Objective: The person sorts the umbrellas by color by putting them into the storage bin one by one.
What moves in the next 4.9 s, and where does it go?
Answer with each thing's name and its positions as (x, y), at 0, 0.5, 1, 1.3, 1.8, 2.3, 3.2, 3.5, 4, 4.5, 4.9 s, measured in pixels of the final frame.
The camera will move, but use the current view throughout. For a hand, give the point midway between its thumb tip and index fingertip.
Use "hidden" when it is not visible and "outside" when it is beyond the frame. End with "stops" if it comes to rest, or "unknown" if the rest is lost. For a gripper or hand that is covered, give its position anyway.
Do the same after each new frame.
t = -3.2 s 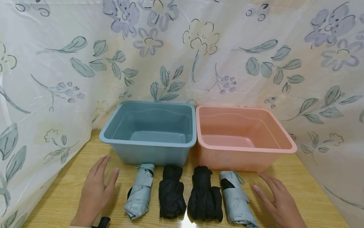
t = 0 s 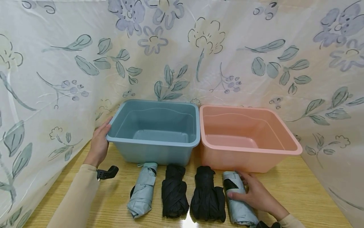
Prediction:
light blue folded umbrella: (239, 199) (239, 199) (238, 200) (239, 200) (241, 201) (247, 196) (252, 140) (244, 125) (226, 122) (219, 122) (211, 115)
right hand: (233, 181) (230, 186) (229, 188) (231, 189) (234, 188) (239, 184) (245, 128) (236, 112) (217, 113) (211, 114) (201, 106)

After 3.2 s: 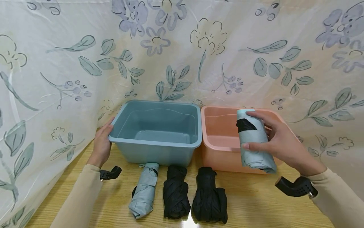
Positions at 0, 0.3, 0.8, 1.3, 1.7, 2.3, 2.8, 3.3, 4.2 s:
light blue folded umbrella: (254, 140) (246, 125) (228, 122) (221, 122) (213, 116) (177, 112) (154, 117) (140, 123) (132, 127)
right hand: (247, 128) (238, 112) (219, 113) (213, 115) (203, 107) (166, 101) (147, 106) (136, 112) (130, 118)

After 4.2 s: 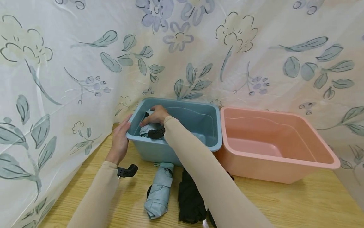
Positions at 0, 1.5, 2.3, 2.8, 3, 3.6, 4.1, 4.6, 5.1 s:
light blue folded umbrella: (148, 125) (154, 132) stops
right hand: (147, 117) (145, 116) (186, 136) (223, 171) (232, 178) (232, 184) (224, 185) (223, 186) (228, 185)

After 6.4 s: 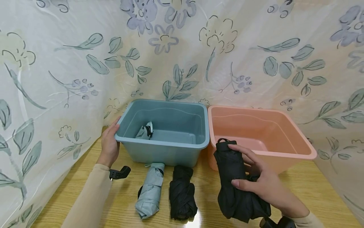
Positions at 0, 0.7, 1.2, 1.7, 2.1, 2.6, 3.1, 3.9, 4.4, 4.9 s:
black folded umbrella: (237, 181) (243, 131) (238, 118) (228, 127) (225, 133) (224, 136) (223, 137) (221, 141) stops
right hand: (232, 161) (241, 114) (235, 103) (222, 115) (215, 123) (214, 130) (213, 133) (213, 131) (214, 127) (220, 124)

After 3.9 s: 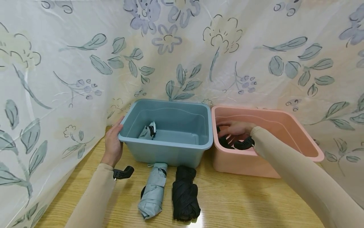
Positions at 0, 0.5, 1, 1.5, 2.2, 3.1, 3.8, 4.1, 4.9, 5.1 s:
right hand: (216, 132) (217, 127) (223, 125) (228, 132) (215, 169) (191, 180) (181, 179) (178, 180) (179, 184) (179, 185)

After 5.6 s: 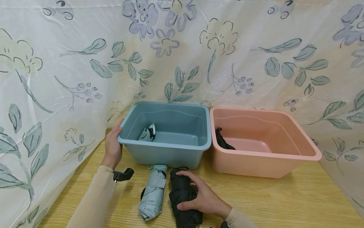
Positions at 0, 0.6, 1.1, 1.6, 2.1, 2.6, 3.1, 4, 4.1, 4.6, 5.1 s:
black folded umbrella: (185, 201) (194, 196) (215, 183) (238, 151) (252, 124) (249, 124) (242, 129) (238, 135) (239, 136) (241, 137) (241, 138)
right hand: (178, 187) (188, 183) (210, 169) (234, 137) (248, 109) (244, 111) (237, 117) (228, 131) (229, 131) (232, 135) (233, 137)

